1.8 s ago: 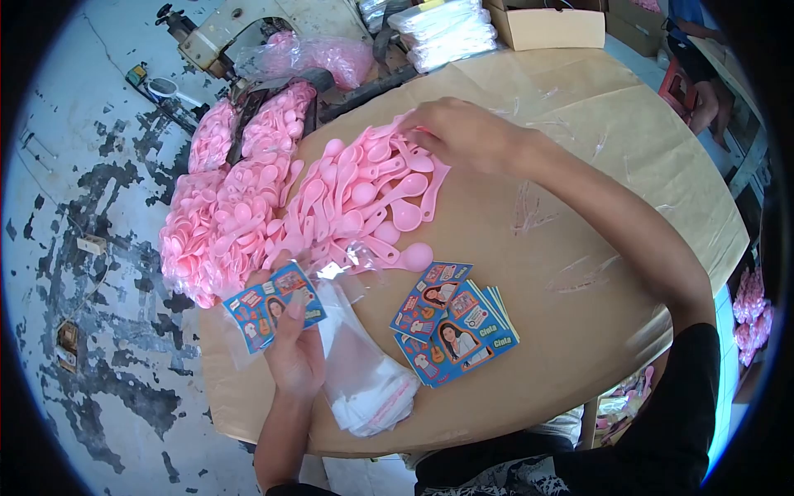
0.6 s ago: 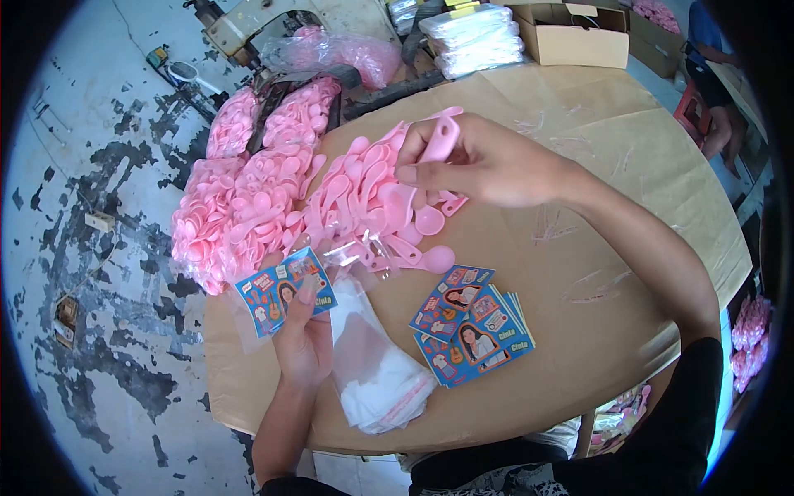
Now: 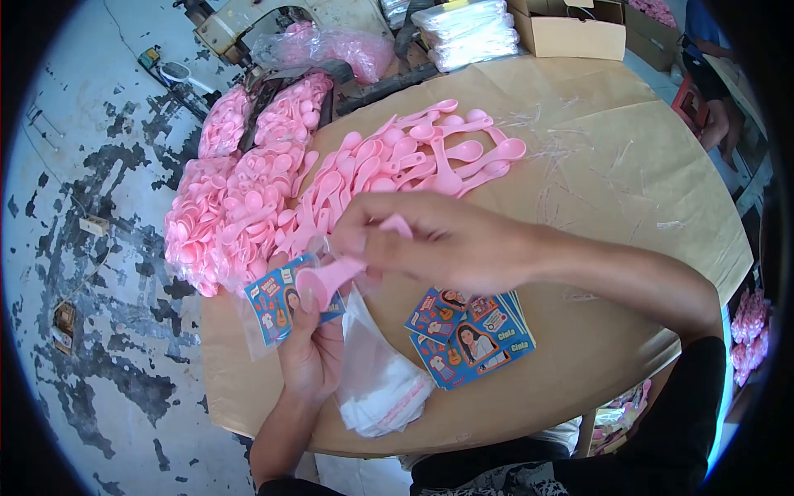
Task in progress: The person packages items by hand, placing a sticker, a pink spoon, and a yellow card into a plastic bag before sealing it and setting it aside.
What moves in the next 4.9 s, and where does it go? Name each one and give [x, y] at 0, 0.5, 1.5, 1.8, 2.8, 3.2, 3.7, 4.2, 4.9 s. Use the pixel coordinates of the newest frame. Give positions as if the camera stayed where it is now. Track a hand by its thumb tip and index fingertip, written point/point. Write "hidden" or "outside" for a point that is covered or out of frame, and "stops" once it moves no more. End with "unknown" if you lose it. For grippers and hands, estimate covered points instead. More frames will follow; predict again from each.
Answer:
blue sticker card with yellow back: [285, 299] [380, 242] [404, 297] [403, 317] [370, 355] [415, 326] [443, 329] [464, 333] [456, 348]
clear plastic bag: [308, 279] [387, 215] [396, 253] [397, 265] [371, 314] [411, 275] [445, 282] [452, 282] [459, 330]
pink plastic spoon: [347, 267] [414, 184] [370, 246] [372, 259] [337, 300] [382, 262] [420, 266] [422, 266] [423, 275]
left hand: [294, 298]/[285, 255] [282, 291]/[292, 239] [339, 210]/[366, 182] [342, 212]/[351, 160] [289, 259]/[327, 214] [324, 223]/[360, 174] [389, 248]/[432, 223] [403, 254]/[438, 231] [407, 286]/[437, 278]
right hand: [355, 256]/[348, 257] [400, 171]/[423, 188] [377, 171]/[360, 143] [372, 181]/[359, 150] [582, 192]/[576, 184] [461, 273]/[437, 234] [456, 282]/[436, 249] [475, 251]/[451, 236] [522, 280]/[492, 287]

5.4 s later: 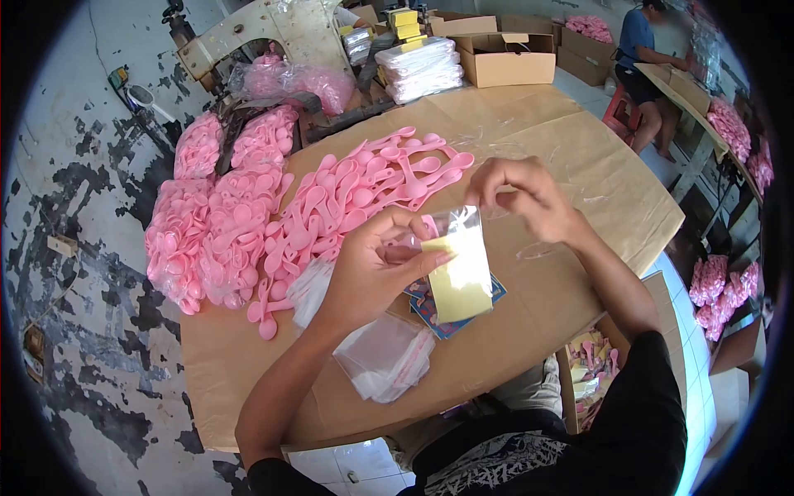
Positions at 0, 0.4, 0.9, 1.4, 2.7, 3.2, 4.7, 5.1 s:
blue sticker card with yellow back: [459, 275] [631, 331] hidden hidden hidden hidden hidden hidden
clear plastic bag: [458, 263] [626, 325] hidden hidden hidden hidden hidden hidden
pink plastic spoon: [429, 229] [601, 309] hidden hidden hidden hidden hidden hidden
blue sticker card with yellow back: hidden [453, 301] hidden hidden [337, 279] [354, 275] [361, 277] [347, 269]
clear plastic bag: hidden hidden [377, 337] [364, 326] [348, 306] [342, 303] [336, 298] [330, 279]
left hand: [445, 259]/[429, 240] [365, 332]/[367, 310] [361, 362]/[361, 351] [349, 348]/[343, 338] [334, 287]/[351, 270] [333, 282]/[353, 269] [365, 292]/[378, 274] [303, 292]/[320, 272]
right hand: [496, 204]/[483, 202] [629, 300]/[620, 287] [381, 331]/[392, 301] [379, 287]/[387, 284] [390, 281]/[369, 273] [382, 277]/[371, 252] [385, 290]/[374, 287] [374, 282]/[368, 274]

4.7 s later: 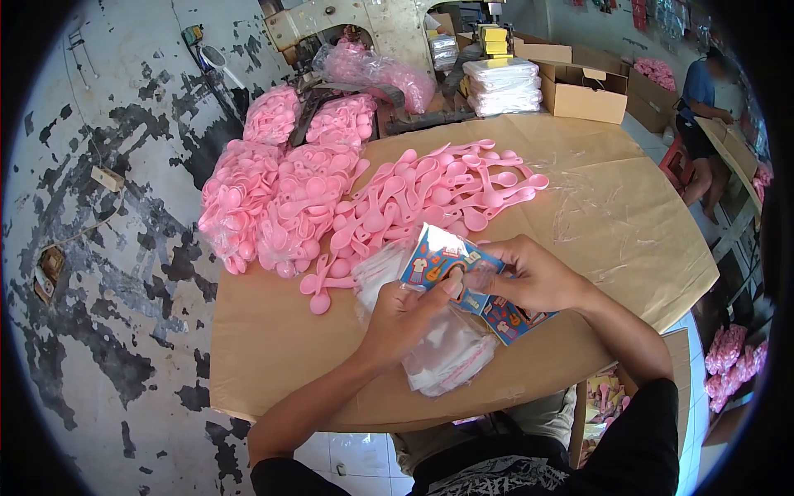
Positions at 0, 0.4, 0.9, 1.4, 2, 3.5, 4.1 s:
blue sticker card with yellow back: [449, 265] [438, 255] [424, 278] [417, 278] [346, 264] [342, 252] [416, 225]
clear plastic bag: [416, 283] [420, 262] [409, 278] [408, 282] [378, 264] [383, 247] [438, 207]
pink plastic spoon: hidden hidden hidden hidden hidden [451, 244] [460, 198]
left hand: [449, 281]/[460, 267] [392, 269]/[414, 253] [445, 277]/[442, 242] [446, 279]/[439, 228] [403, 271]/[370, 226] [385, 263]/[358, 213] [376, 250]/[372, 208]
right hand: [470, 283]/[457, 278] [463, 272]/[453, 265] [460, 283]/[445, 272] [457, 286]/[447, 269] [488, 211]/[468, 240] [501, 225]/[485, 228] [470, 154]/[495, 160]

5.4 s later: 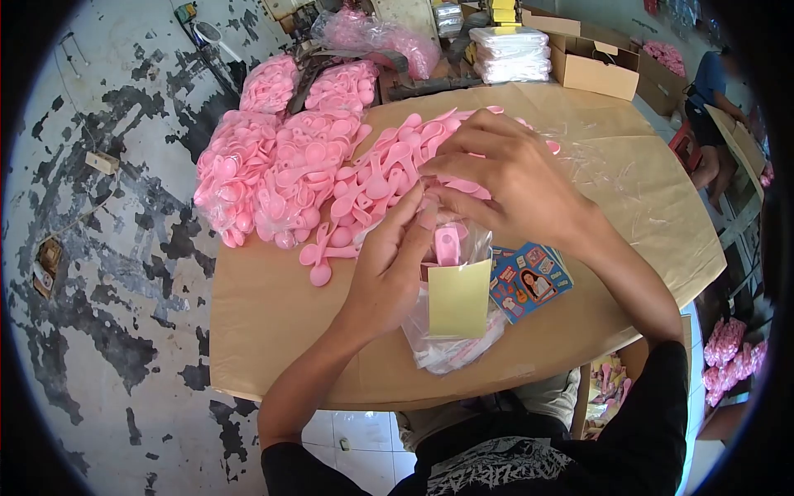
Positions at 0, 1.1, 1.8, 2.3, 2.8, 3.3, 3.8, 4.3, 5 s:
blue sticker card with yellow back: [459, 299] [449, 296] [452, 304] [454, 284] [459, 275] [460, 265] [462, 270] [328, 326] [267, 339]
clear plastic bag: [459, 270] [453, 253] [454, 270] [451, 254] [460, 248] [460, 248] [463, 257] [329, 316] [267, 333]
pink plastic spoon: [448, 247] [441, 243] [443, 250] [438, 233] [448, 227] [445, 220] [448, 223] [312, 277] [264, 306]
left hand: [429, 213]/[436, 184] [422, 202]/[446, 199] [426, 202]/[455, 198] [408, 193]/[436, 179] [416, 209]/[433, 190] [424, 213]/[435, 197] [431, 234]/[429, 222] [306, 308]/[295, 269] [438, 356]/[449, 329]
right hand: [446, 198]/[436, 170] [562, 147]/[542, 119] [562, 153]/[556, 154] [565, 153]/[551, 137] [458, 220]/[442, 211] [494, 205]/[470, 196] [501, 219]/[490, 227] [467, 280]/[466, 262] [491, 244]/[492, 243]

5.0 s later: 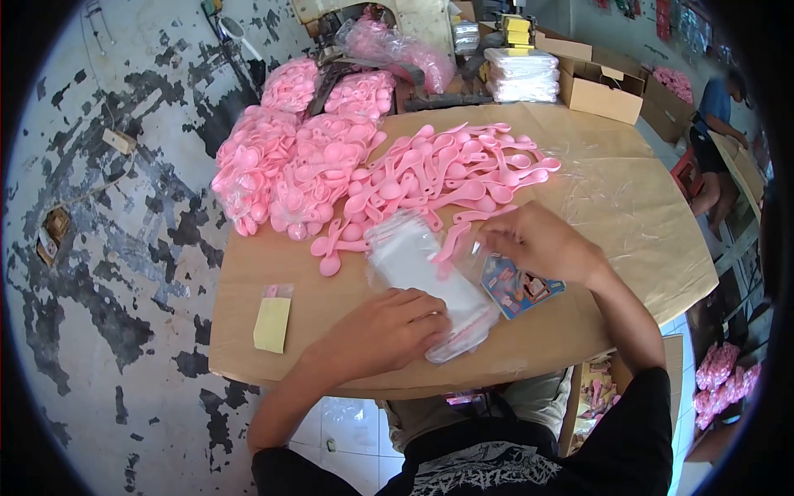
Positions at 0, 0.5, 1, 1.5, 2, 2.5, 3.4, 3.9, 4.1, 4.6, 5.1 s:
blue sticker card with yellow back: [517, 288] [522, 280] [511, 232] [484, 211] [479, 229] [484, 210] [453, 243] [412, 259] [398, 263] [374, 235] [361, 225]
clear plastic bag: [434, 283] [457, 236] [428, 235] [377, 221] [375, 223] [369, 219] [430, 238] [427, 258] [431, 264] [410, 232] [390, 220]
pink plastic spoon: hidden hidden hidden hidden hidden hidden hidden hidden hidden [530, 164] [536, 183]
left hand: [438, 342]/[449, 317] [446, 213]/[466, 219] [446, 225]/[453, 214] [419, 210]/[425, 206] [428, 217]/[432, 209] [416, 211]/[427, 210] [428, 220]/[429, 190] [454, 282]/[447, 222] [457, 298]/[438, 234] [429, 250]/[407, 197] [405, 230]/[383, 179]
right hand: [492, 241]/[492, 242] [531, 260]/[523, 241] [527, 232]/[524, 227] [497, 213]/[490, 213] [489, 227]/[483, 224] [495, 213]/[487, 210] [465, 236]/[451, 226] [444, 262]/[434, 251] [447, 266]/[430, 257] [531, 172]/[526, 162] [541, 192]/[538, 190]

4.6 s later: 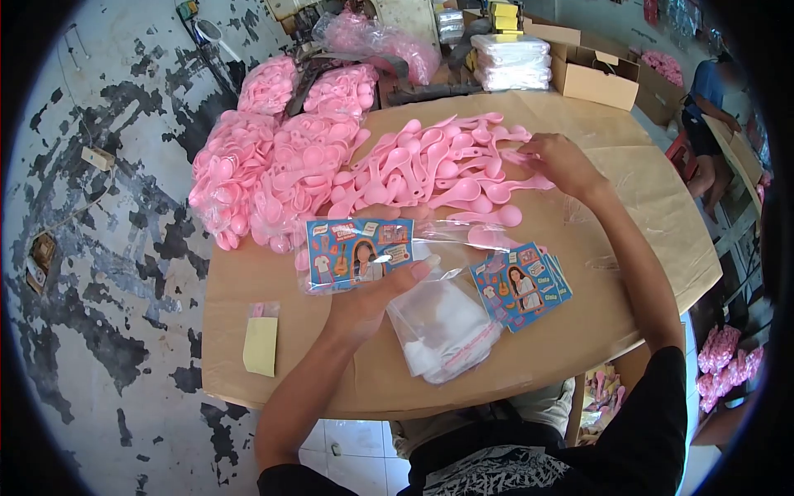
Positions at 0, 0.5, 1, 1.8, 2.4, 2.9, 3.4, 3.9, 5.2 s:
blue sticker card with yellow back: [360, 252] [340, 242] [340, 247] [415, 178] [479, 277] [463, 299] [454, 319] [441, 266] [472, 278]
clear plastic bag: [399, 250] [376, 238] [382, 243] [440, 159] [469, 240] [461, 262] [456, 287] [432, 237] [469, 253]
pink plastic spoon: [527, 159] [541, 185] [450, 242] [496, 131] [452, 223] [457, 254] [459, 268] [425, 218] [456, 233]
left hand: [422, 270]/[393, 209] [393, 248]/[364, 189] [402, 249]/[380, 198] [355, 207]/[374, 189] [479, 254]/[482, 200] [420, 212]/[431, 185] [439, 222]/[452, 208] [400, 190]/[414, 174] [438, 214]/[456, 200]
right hand: [529, 167]/[523, 156] [546, 195]/[543, 193] [508, 190]/[478, 231] [512, 115]/[493, 114] [453, 138]/[447, 118] [460, 191]/[447, 175] [455, 207]/[463, 187] [587, 120]/[580, 115] [485, 218]/[473, 211]

